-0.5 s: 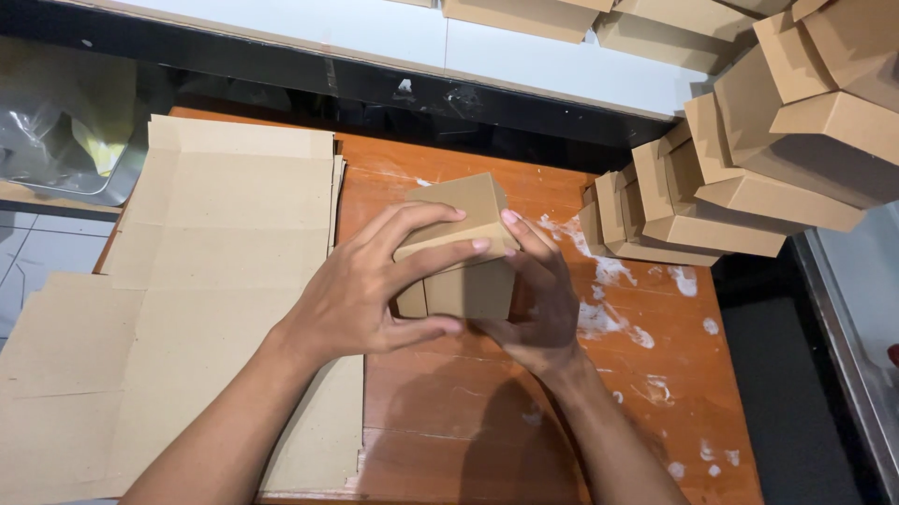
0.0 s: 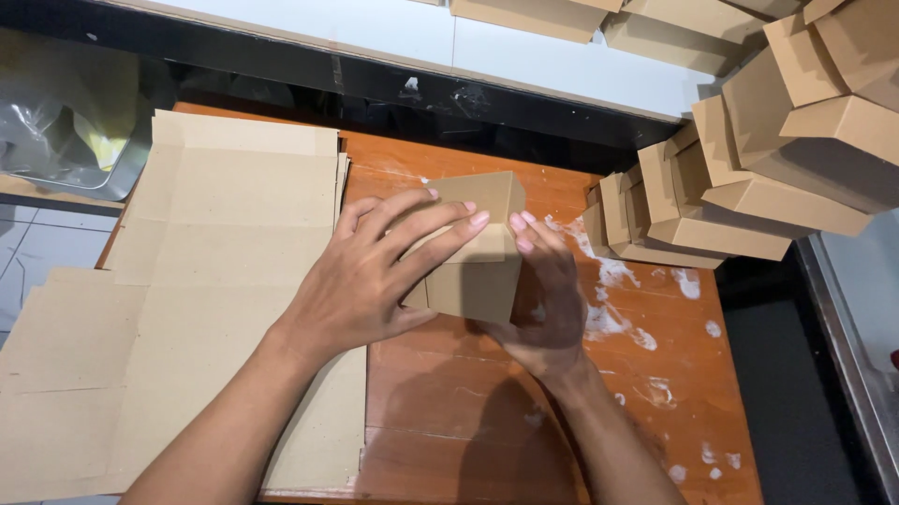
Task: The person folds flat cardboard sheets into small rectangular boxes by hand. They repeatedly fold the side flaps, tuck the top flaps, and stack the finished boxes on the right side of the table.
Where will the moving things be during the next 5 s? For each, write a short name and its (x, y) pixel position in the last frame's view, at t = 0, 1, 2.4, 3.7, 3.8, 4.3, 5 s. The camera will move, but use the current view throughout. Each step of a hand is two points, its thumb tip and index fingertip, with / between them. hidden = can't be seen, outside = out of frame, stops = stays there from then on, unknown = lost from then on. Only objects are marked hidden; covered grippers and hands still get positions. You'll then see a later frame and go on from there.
small brown cardboard box: (466, 248) (502, 256) (491, 234) (458, 226) (459, 228) (452, 229) (449, 221)
left hand: (436, 303)/(475, 226) (449, 301)/(461, 225) (445, 280)/(460, 207) (388, 214)/(403, 180) (396, 215)/(405, 181) (402, 237)/(409, 186) (411, 248)/(416, 196)
right hand: (464, 309)/(521, 241) (481, 299)/(536, 225) (498, 279)/(567, 197) (540, 255)/(541, 219) (549, 265)/(547, 220) (500, 269)/(539, 199) (492, 276)/(517, 202)

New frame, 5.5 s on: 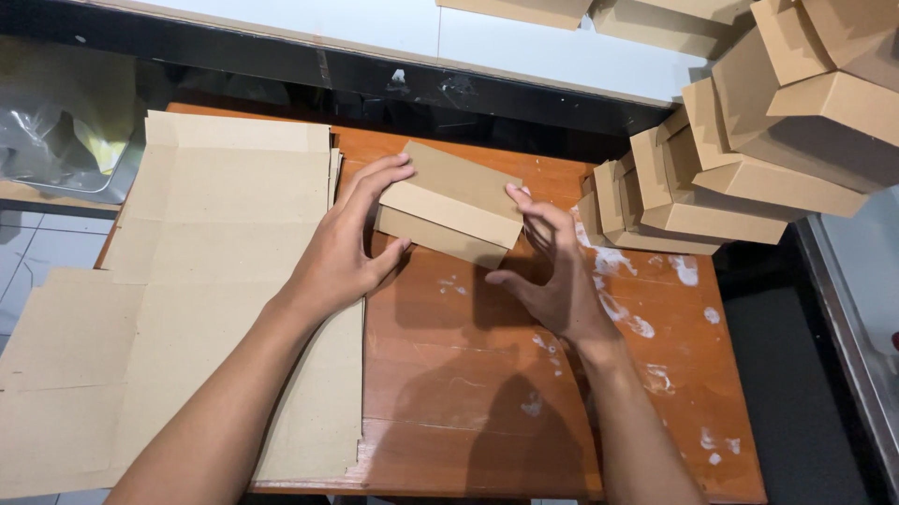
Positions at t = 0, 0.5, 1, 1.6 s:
small brown cardboard box: (449, 205) (448, 196) (483, 197) (568, 195)
left hand: (405, 244)/(412, 165) (400, 221)/(402, 185) (433, 234)/(438, 206) (502, 224)/(511, 198)
right hand: (482, 276)/(520, 203) (510, 241)/(501, 211) (530, 239)/(536, 218) (542, 251)/(546, 228)

